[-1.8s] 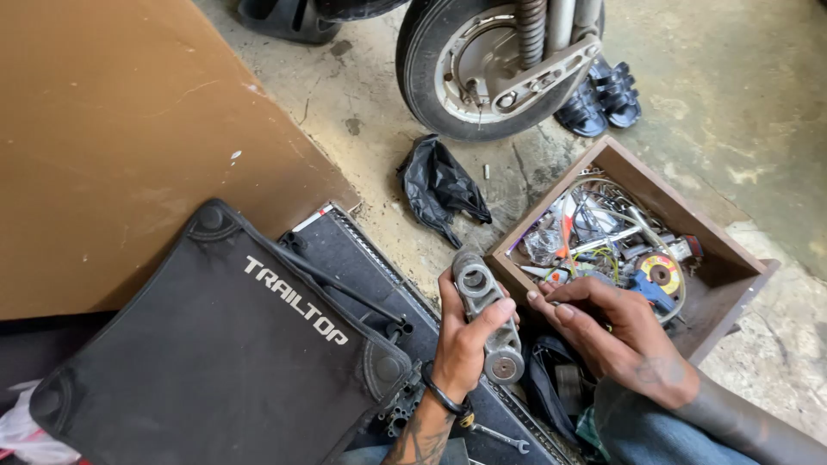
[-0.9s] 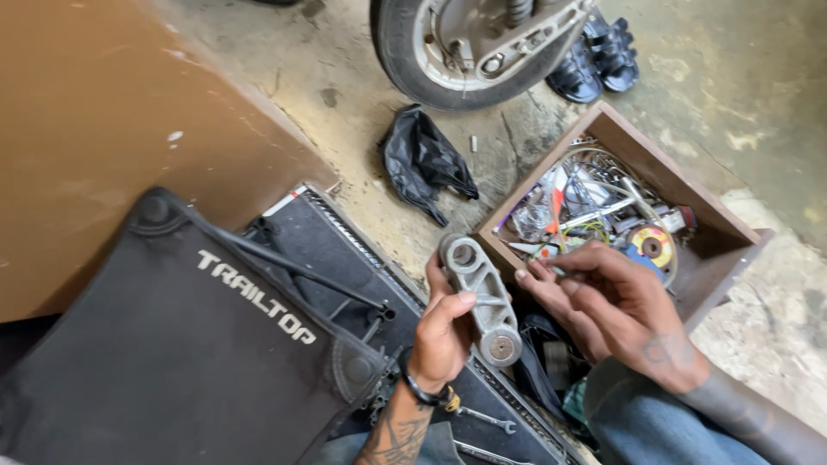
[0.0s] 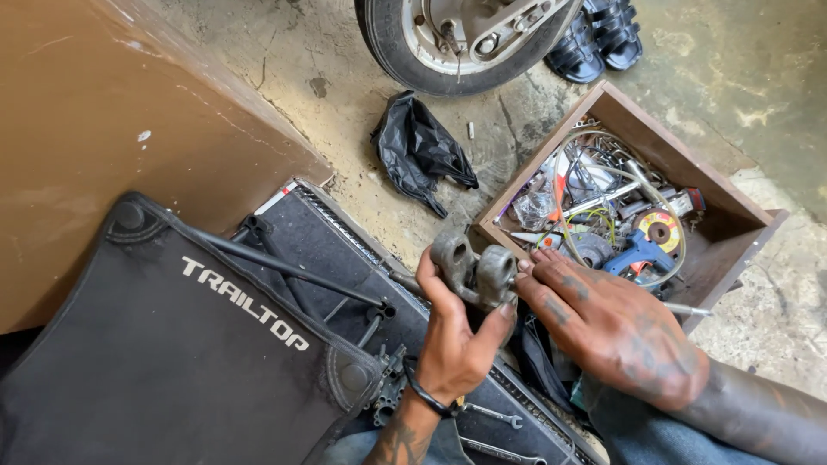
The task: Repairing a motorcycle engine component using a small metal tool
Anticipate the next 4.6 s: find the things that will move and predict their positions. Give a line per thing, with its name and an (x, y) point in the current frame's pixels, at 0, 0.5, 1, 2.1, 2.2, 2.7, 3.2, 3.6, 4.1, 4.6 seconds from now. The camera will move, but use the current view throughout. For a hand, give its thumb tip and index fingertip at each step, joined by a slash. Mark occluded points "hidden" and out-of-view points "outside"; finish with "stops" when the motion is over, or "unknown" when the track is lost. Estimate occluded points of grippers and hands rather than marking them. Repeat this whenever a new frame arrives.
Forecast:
gray forked metal suspension arm with shaft: (473, 279) (468, 275) (483, 272) (491, 275) (485, 270) (501, 279) (506, 279) (498, 275) stops
left hand: (506, 308)/(446, 242) (498, 301)/(439, 239) (510, 298)/(451, 237) (516, 296)/(464, 242) (514, 293)/(453, 238) (519, 303)/(478, 244) (524, 299)/(480, 247) (521, 301)/(479, 244) (523, 296)/(467, 237) (521, 300)/(464, 238)
right hand: (553, 308)/(523, 280) (544, 306)/(514, 277) (545, 301)/(528, 272) (544, 297)/(534, 288) (554, 282)/(530, 266) (542, 297)/(527, 286) (542, 295)/(548, 302) (540, 302)/(536, 298) (548, 285)/(542, 275) (539, 288)/(538, 276)

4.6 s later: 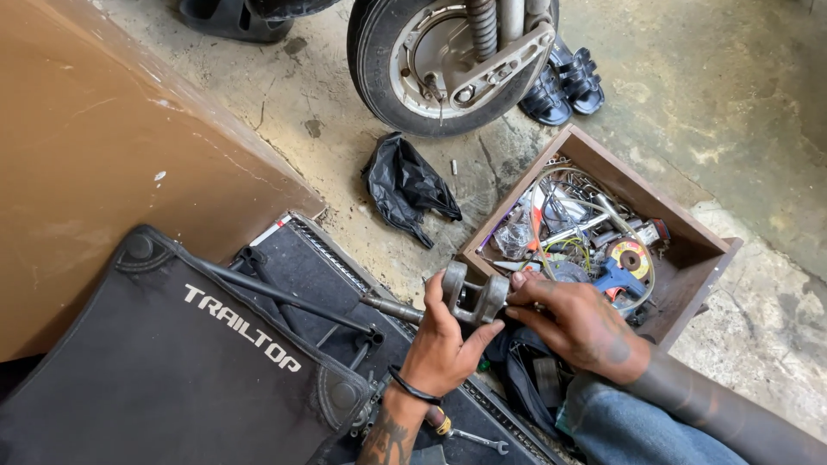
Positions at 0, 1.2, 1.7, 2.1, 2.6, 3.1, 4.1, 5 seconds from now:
right hand: (513, 315)/(511, 305) (505, 318)/(521, 324) (510, 323)/(524, 333) (510, 315)/(510, 296) (504, 316)/(526, 323) (509, 318)/(528, 325) (501, 317)/(502, 312) (502, 307)/(504, 302)

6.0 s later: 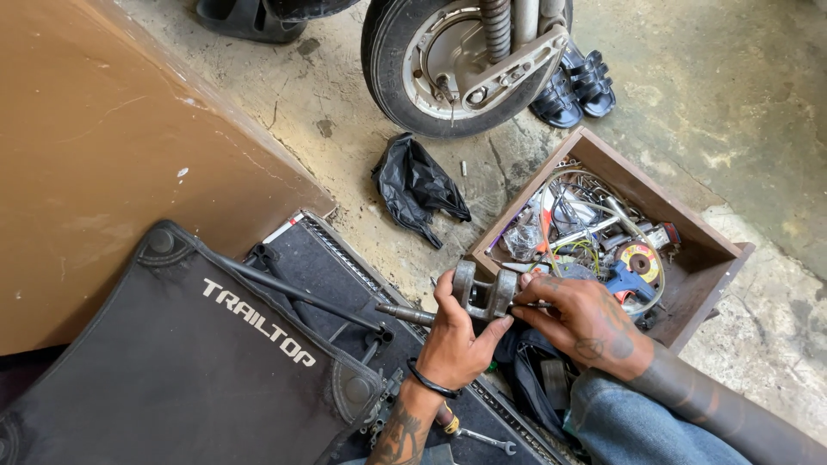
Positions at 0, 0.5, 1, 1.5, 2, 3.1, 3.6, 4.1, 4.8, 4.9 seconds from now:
gray forked metal suspension arm with shaft: (481, 296) (483, 297) (482, 298) (482, 298) (481, 298) (476, 298) (470, 309) (469, 299) (466, 294) (462, 299)
small thin metal tool: (532, 305) (535, 305) (534, 304) (531, 306) (526, 301) (517, 306) (522, 305) (495, 306) stops
left hand: (505, 322)/(454, 270) (506, 323)/(458, 269) (507, 323)/(457, 270) (506, 324)/(456, 271) (506, 323)/(456, 270) (500, 323)/(448, 273) (470, 318)/(443, 260) (485, 322)/(439, 262) (489, 317)/(438, 263) (489, 324)/(435, 271)
right hand: (517, 313)/(523, 306) (517, 314)/(520, 306) (518, 312)/(521, 305) (518, 316)/(520, 307) (518, 310)/(523, 302) (513, 315)/(513, 314) (530, 315)/(523, 307) (510, 313)/(504, 301) (509, 307)/(506, 302) (504, 315)/(504, 309)

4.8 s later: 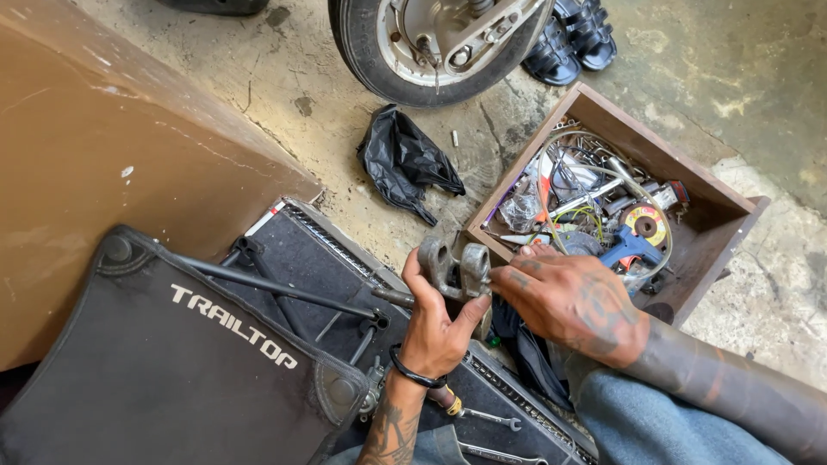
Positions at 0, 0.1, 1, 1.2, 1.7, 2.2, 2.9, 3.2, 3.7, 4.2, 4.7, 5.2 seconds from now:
gray forked metal suspension arm with shaft: (456, 276) (453, 281) (447, 280) (435, 282) (457, 297) (438, 301) (438, 318) (443, 322) (437, 324) (443, 320) (453, 306) (454, 291)
small thin metal tool: (491, 283) (489, 286) (497, 282) (523, 270) (533, 278) (541, 280) (544, 278) (544, 278) (543, 280) (538, 282) (516, 314) (505, 287)
left hand: (481, 299)/(426, 245) (482, 305)/(423, 253) (477, 308)/(414, 255) (456, 303)/(398, 246) (477, 328)/(416, 257) (476, 341)/(411, 275) (471, 348)/(411, 297) (474, 353)/(413, 304) (466, 361)/(415, 300) (475, 364)/(427, 296) (485, 337)/(436, 275) (479, 308)/(421, 280)
right hand: (503, 287)/(500, 282) (498, 295)/(499, 289) (509, 288)/(501, 301) (540, 278)/(520, 271) (548, 289)/(530, 286) (557, 289)/(539, 286) (562, 289)/(545, 281) (560, 289)/(544, 280) (559, 289)/(543, 281) (555, 293)/(538, 284) (535, 326)/(509, 308) (530, 298)/(504, 272)

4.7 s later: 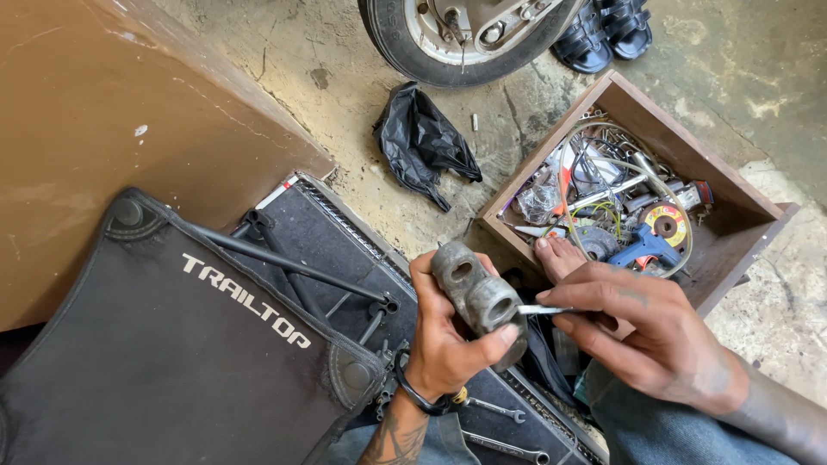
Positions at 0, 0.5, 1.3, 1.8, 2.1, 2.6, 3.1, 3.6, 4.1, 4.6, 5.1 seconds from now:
gray forked metal suspension arm with shaft: (478, 297) (478, 281) (483, 282) (468, 290) (485, 312) (507, 335) (514, 344) (518, 337) (525, 333) (527, 330) (521, 315)
small thin metal tool: (545, 310) (533, 281) (541, 284) (571, 263) (552, 307) (555, 337) (562, 352) (539, 346) (548, 336) (542, 327) (573, 321)
left hand: (510, 332)/(461, 263) (501, 300)/(446, 268) (502, 297)/(454, 274) (499, 310)/(436, 273) (498, 342)/(451, 286) (513, 364)/(478, 300) (523, 374)/(491, 302) (522, 379)/(513, 286) (524, 374)/(516, 282) (535, 366)/(516, 286) (523, 350)/(508, 278)
right hand: (565, 324)/(538, 303) (559, 293)/(533, 265) (546, 304)/(539, 286) (583, 272)/(574, 263) (547, 319)/(521, 307) (540, 338)/(525, 331) (535, 359)/(503, 345) (542, 382)/(508, 357) (559, 389)/(508, 333) (553, 396)/(516, 320) (577, 378)/(519, 327)

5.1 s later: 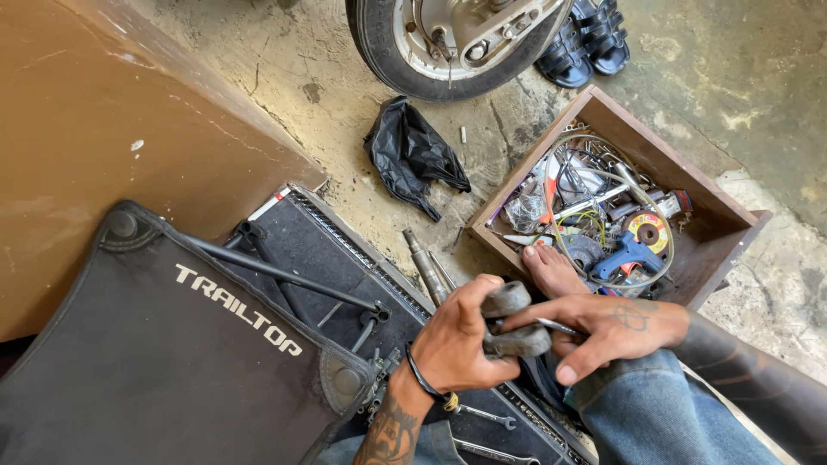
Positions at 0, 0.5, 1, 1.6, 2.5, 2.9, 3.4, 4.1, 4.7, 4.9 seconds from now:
gray forked metal suspension arm with shaft: (508, 322) (509, 315) (511, 307) (502, 291) (494, 303) (465, 301) (452, 298) (441, 297) stops
small thin metal tool: (558, 327) (553, 327) (532, 344) (517, 337) (613, 314) (587, 256) (586, 302) (584, 293) (570, 279) (568, 277)
left hand: (511, 356)/(495, 285) (510, 349)/(497, 285) (546, 352)/(511, 282) (526, 332)/(495, 275) (515, 331)/(474, 270) (481, 318)/(445, 270) (447, 302)/(434, 263) (423, 291)/(457, 259) (408, 286)/(443, 255) (410, 283)/(450, 261)
right hand: (562, 382)/(507, 334) (543, 372)/(498, 339) (527, 365)/(507, 342) (507, 352)/(503, 340) (559, 304)/(570, 314) (577, 234)/(583, 242) (554, 308)/(560, 305) (556, 296)/(560, 291) (562, 287)/(556, 279) (563, 284)/(555, 279)

